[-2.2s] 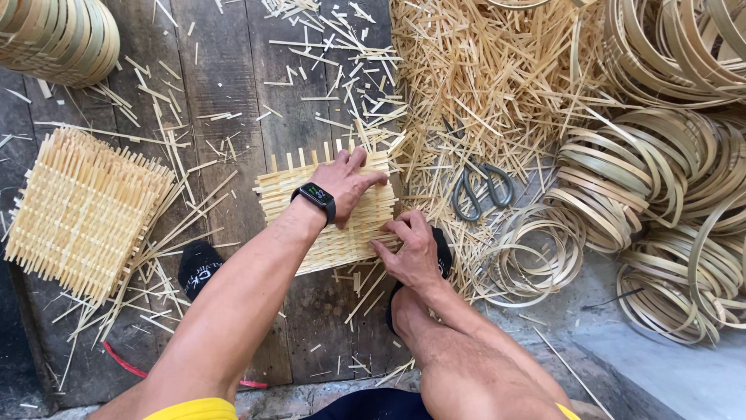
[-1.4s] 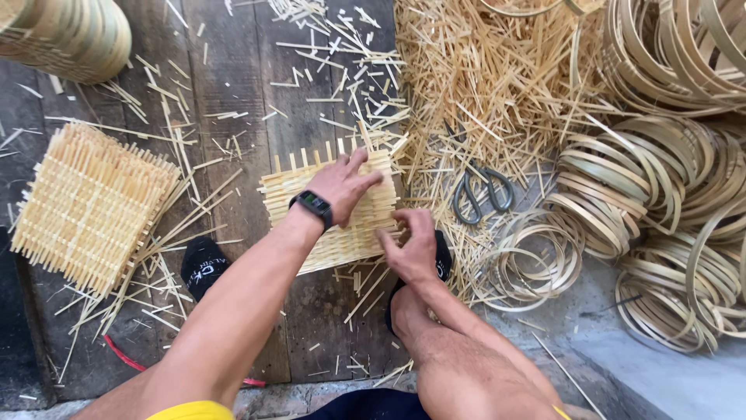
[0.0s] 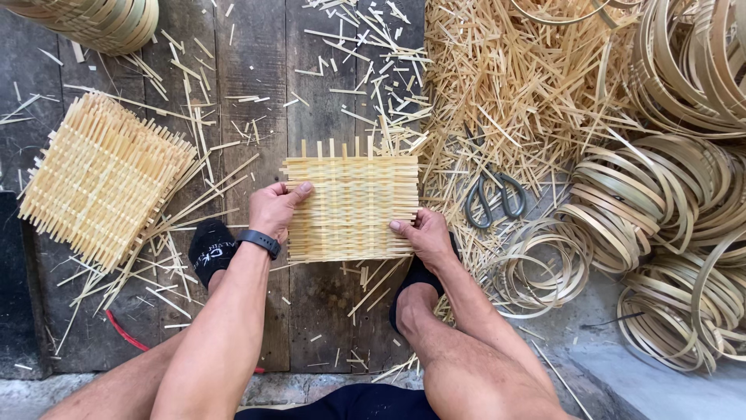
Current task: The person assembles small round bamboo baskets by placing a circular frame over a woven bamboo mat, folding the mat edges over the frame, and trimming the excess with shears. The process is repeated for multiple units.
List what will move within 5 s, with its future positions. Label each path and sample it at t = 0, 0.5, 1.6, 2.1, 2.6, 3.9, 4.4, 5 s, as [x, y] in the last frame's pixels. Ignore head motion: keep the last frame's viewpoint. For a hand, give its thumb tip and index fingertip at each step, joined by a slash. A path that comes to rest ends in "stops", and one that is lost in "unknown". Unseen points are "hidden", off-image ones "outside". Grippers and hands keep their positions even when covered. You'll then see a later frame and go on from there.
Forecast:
thin bamboo ring: hidden hidden hidden [550, 261] [517, 264] [388, 284] [370, 275] [354, 214]
left hand: [309, 185]/[307, 187] [311, 220]/[306, 210] [344, 246]/[340, 245] [362, 249]/[362, 253] [467, 221]/[475, 215] [322, 209]/[356, 227] [322, 200]/[308, 226] [312, 195]/[309, 188]
right hand: [391, 224]/[394, 217] [393, 222]/[396, 211] [394, 213]/[398, 209] [549, 249]/[578, 243] [590, 251]/[585, 238] [412, 257]/[417, 217] [437, 217]/[432, 255] [404, 203]/[407, 199]

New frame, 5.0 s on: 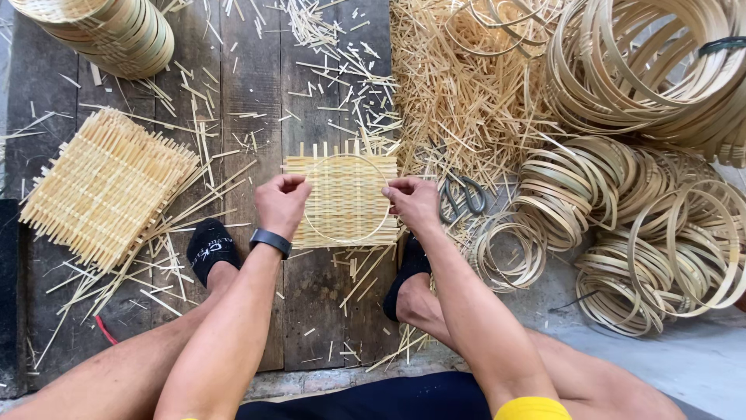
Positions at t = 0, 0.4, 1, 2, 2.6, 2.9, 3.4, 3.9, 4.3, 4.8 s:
woven bamboo mat: [342, 201] [342, 201] [342, 201] [342, 201] [350, 197] [350, 197] [351, 200] [343, 205] [342, 200] [341, 217]
thin bamboo ring: [344, 198] [343, 198] [342, 199] [340, 202] [350, 203] [349, 203] [348, 205] [343, 206] [341, 202] [332, 214]
left hand: [308, 181]/[305, 177] [306, 192]/[303, 187] [305, 194]/[301, 188] [301, 200]/[297, 195] [342, 165]/[343, 158] [342, 164]/[342, 160] [339, 159]/[340, 164] [335, 161]/[334, 166] [346, 175]/[337, 159] [329, 258]/[333, 248]
right hand: [386, 188]/[388, 185] [382, 190]/[383, 184] [380, 190]/[382, 185] [372, 188]/[379, 185] [352, 234]/[353, 233] [349, 232]/[349, 234] [343, 237]/[348, 257] [349, 161]/[350, 174] [389, 137]/[379, 147] [463, 212]/[469, 215]

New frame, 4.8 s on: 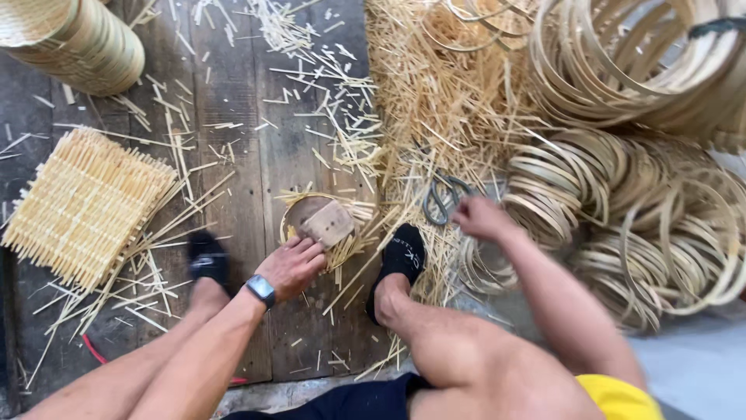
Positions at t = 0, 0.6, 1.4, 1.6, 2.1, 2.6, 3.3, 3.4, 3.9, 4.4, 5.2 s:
woven bamboo mat: [326, 231] [336, 189] [343, 205] [346, 202] hidden hidden hidden hidden hidden hidden hidden
thin bamboo ring: [318, 228] [330, 185] [342, 197] [344, 197] [346, 202] [346, 199] [345, 201] [343, 201] [342, 204] stops
round wooden mold with block handle: [323, 224] [333, 190] [344, 201] [347, 201] [344, 204] [347, 202] [346, 203] [342, 203] [344, 208] stops
metal shears: [443, 190] [450, 204] [402, 202] [398, 198] [403, 202] [403, 201] [399, 202] [404, 201] [400, 209] stops
left hand: [318, 272]/[320, 262] [353, 215]/[335, 169] [360, 221]/[331, 172] [356, 223]/[341, 170] [360, 219]/[328, 171] [352, 223]/[342, 174] [358, 225]/[346, 173] [364, 214]/[321, 177] [354, 229]/[333, 177] [364, 220]/[337, 171] [349, 232]/[346, 184]
right hand: [450, 216]/[457, 218] [432, 222]/[440, 229] [416, 205]/[425, 198] [410, 199]/[423, 197] [419, 199]/[428, 198] [415, 203]/[425, 192] [415, 205]/[422, 200] [416, 208]/[427, 199] [411, 215]/[420, 200] [409, 206]/[423, 196] [420, 205]/[426, 204]

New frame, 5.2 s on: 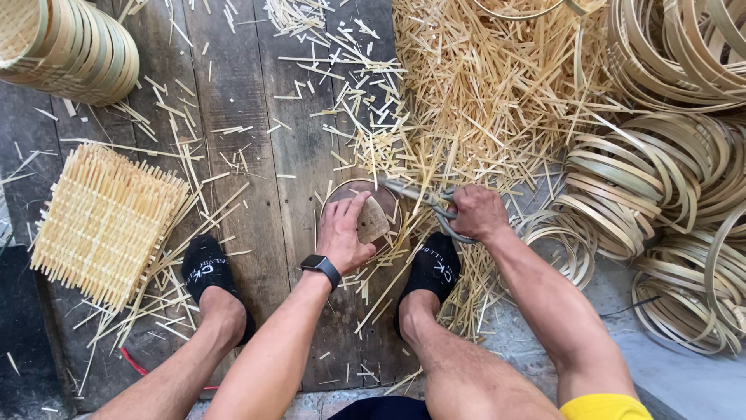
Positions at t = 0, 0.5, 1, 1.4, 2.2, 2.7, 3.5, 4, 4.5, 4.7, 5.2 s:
woven bamboo mat: hidden hidden hidden hidden hidden hidden [325, 225] [256, 96] hidden hidden hidden
thin bamboo ring: [361, 218] [365, 217] [376, 219] [371, 222] [365, 219] [355, 219] [325, 225] [256, 96] hidden hidden hidden
round wooden mold with block handle: [365, 219] [367, 220] [373, 227] [373, 227] [365, 218] [362, 222] [400, 223] [421, 232] [355, 219] [340, 210] [343, 208]
metal shears: [431, 199] [443, 185] [478, 178] stops
woven bamboo mat: hidden hidden hidden hidden hidden hidden [96, 230] [96, 230] [96, 230] [96, 230] [75, 218]
left hand: [369, 246]/[366, 192] [373, 251]/[367, 186] [380, 188]/[374, 179] [344, 178]/[334, 177] [345, 242]/[353, 238] [333, 231]/[330, 218] [285, 196]/[296, 220] [224, 156]/[230, 159] [321, 201]/[325, 197] [240, 212]/[215, 187] [99, 230]/[98, 227]
right hand: [456, 206]/[463, 204] [453, 204]/[468, 198] [406, 214]/[408, 211] [403, 218]/[416, 214] [398, 232]/[396, 236] [399, 229]/[403, 221] [404, 239]/[407, 222] [434, 244]/[429, 224] [389, 220]/[371, 215] [379, 230]/[376, 217] [398, 233]/[392, 229]

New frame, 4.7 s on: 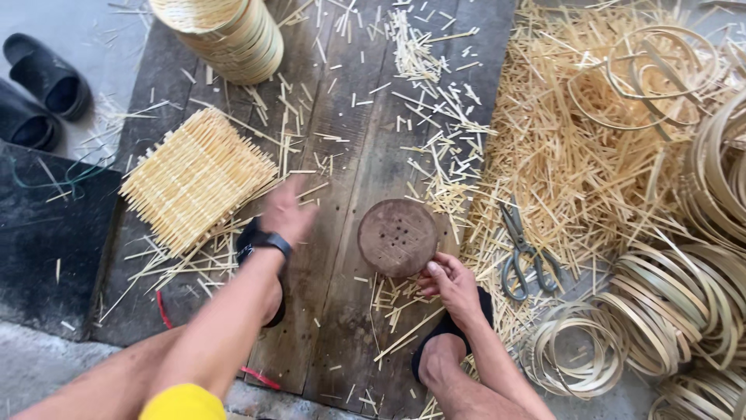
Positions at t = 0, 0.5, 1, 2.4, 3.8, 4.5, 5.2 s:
woven bamboo mat: [198, 181] [190, 166] [407, 237] [413, 227] stops
thin bamboo ring: hidden hidden hidden hidden hidden [571, 357] [538, 291]
left hand: [314, 209]/[303, 181] [201, 182]/[200, 179] [401, 291]/[414, 277] [320, 191]/[305, 179] [389, 191]/[392, 195] [394, 217]/[393, 216] [474, 230]/[485, 239]
right hand: [430, 265]/[428, 254] [445, 274]/[437, 270] [439, 253]/[442, 244] [596, 374]/[602, 370] [614, 207]/[597, 209] [546, 380]/[564, 370] [541, 369]/[536, 344]

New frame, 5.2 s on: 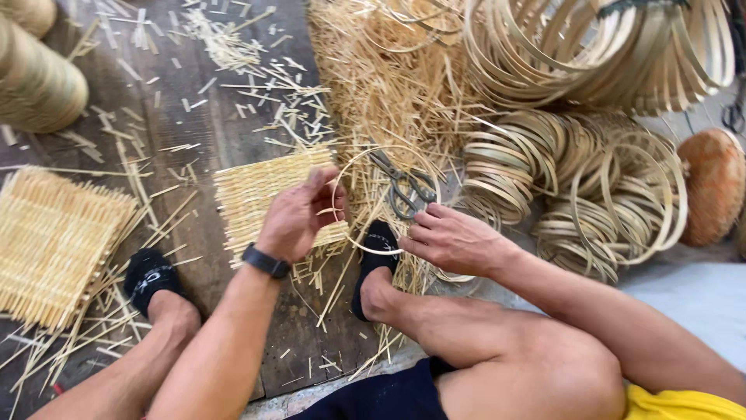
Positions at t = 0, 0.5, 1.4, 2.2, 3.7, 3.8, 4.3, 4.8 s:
thin bamboo ring: [386, 199] [351, 253] [346, 261] [301, 199] [320, 190] [322, 217] [325, 231] [307, 209]
left hand: [317, 175]/[332, 181] [284, 161]/[338, 204] [279, 170]/[310, 226] [235, 163]/[242, 186] [249, 189]/[271, 212] [264, 184]/[270, 214] [281, 195]/[275, 226] [251, 177]/[256, 192]
right hand: [417, 256]/[405, 240] [327, 231]/[322, 212] [313, 221]/[303, 209] [363, 156]/[348, 187] [374, 151]/[351, 169] [355, 164]/[346, 186] [340, 167]/[356, 189] [359, 166]/[331, 185]

